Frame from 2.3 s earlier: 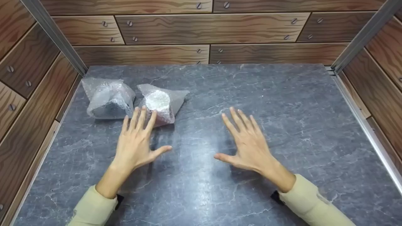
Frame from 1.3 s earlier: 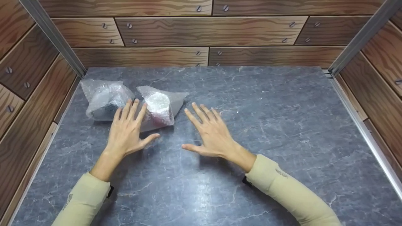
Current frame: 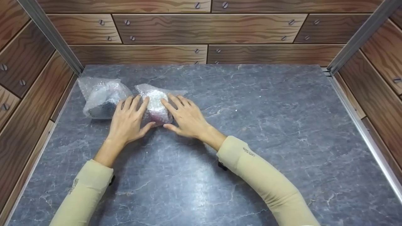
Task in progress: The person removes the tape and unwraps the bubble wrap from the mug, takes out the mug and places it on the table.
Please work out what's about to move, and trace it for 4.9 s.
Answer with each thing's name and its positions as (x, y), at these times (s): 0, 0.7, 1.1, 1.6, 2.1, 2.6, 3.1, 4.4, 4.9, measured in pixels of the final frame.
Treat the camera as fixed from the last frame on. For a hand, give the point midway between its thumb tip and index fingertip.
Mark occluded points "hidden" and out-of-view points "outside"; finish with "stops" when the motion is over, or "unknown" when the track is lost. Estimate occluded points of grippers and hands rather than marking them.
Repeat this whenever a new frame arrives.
red mug with white interior: (157, 106) (158, 106) (159, 107) (164, 109) (168, 111) (173, 114) (179, 117) (192, 120) (197, 121)
clear bubble wrap sheet: (158, 105) (158, 106) (160, 107) (164, 109) (169, 112) (174, 114) (179, 117) (192, 119) (197, 120)
left hand: (160, 114) (160, 114) (163, 116) (168, 117) (172, 120) (177, 122) (182, 126) (194, 129) (200, 130)
right hand: (171, 116) (173, 115) (176, 116) (180, 118) (186, 120) (191, 122) (196, 125) (210, 127) (215, 128)

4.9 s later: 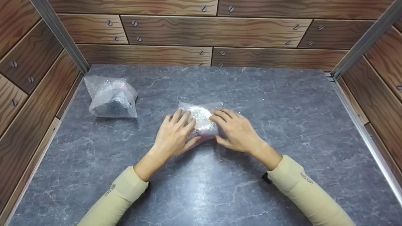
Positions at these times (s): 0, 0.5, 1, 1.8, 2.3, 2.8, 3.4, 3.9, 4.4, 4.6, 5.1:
right hand: (218, 129) (221, 129) (221, 129) (226, 128) (224, 124) (222, 122) (220, 119) (218, 119) (217, 121) (216, 123) (214, 126)

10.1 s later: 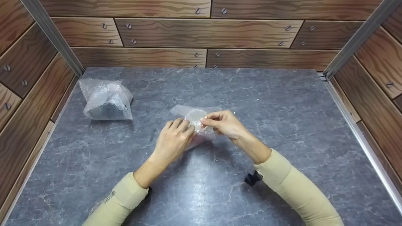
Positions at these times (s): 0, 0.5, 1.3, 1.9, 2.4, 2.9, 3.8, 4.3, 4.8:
clear bubble wrap sheet: (196, 124) (197, 123) (197, 122) (197, 120) (197, 118) stops
right hand: (207, 125) (209, 121) (210, 115) (211, 107) (211, 100) (211, 95) (213, 92) (216, 102) (216, 114)

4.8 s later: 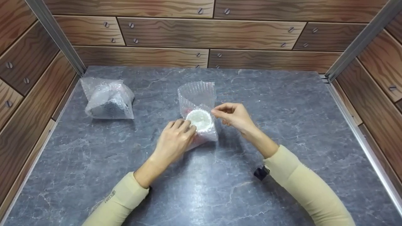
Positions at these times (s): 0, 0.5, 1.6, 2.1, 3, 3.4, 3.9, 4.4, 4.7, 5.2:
left hand: (201, 133) (200, 134) (200, 133) (190, 125) (192, 125) stops
right hand: (218, 115) (217, 123) (216, 126) (217, 126) (217, 126) (216, 126) (217, 126) stops

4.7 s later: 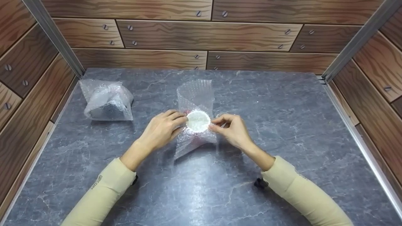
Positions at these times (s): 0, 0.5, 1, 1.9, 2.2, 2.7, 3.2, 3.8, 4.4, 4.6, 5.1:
clear bubble wrap sheet: (197, 117) (197, 117) (197, 118) (197, 119) (197, 119) (197, 120) (196, 121) (197, 122) (198, 126) stops
right hand: (217, 128) (217, 130) (219, 133) (222, 140) (223, 143) (223, 146) (223, 149) (222, 155) (221, 162) stops

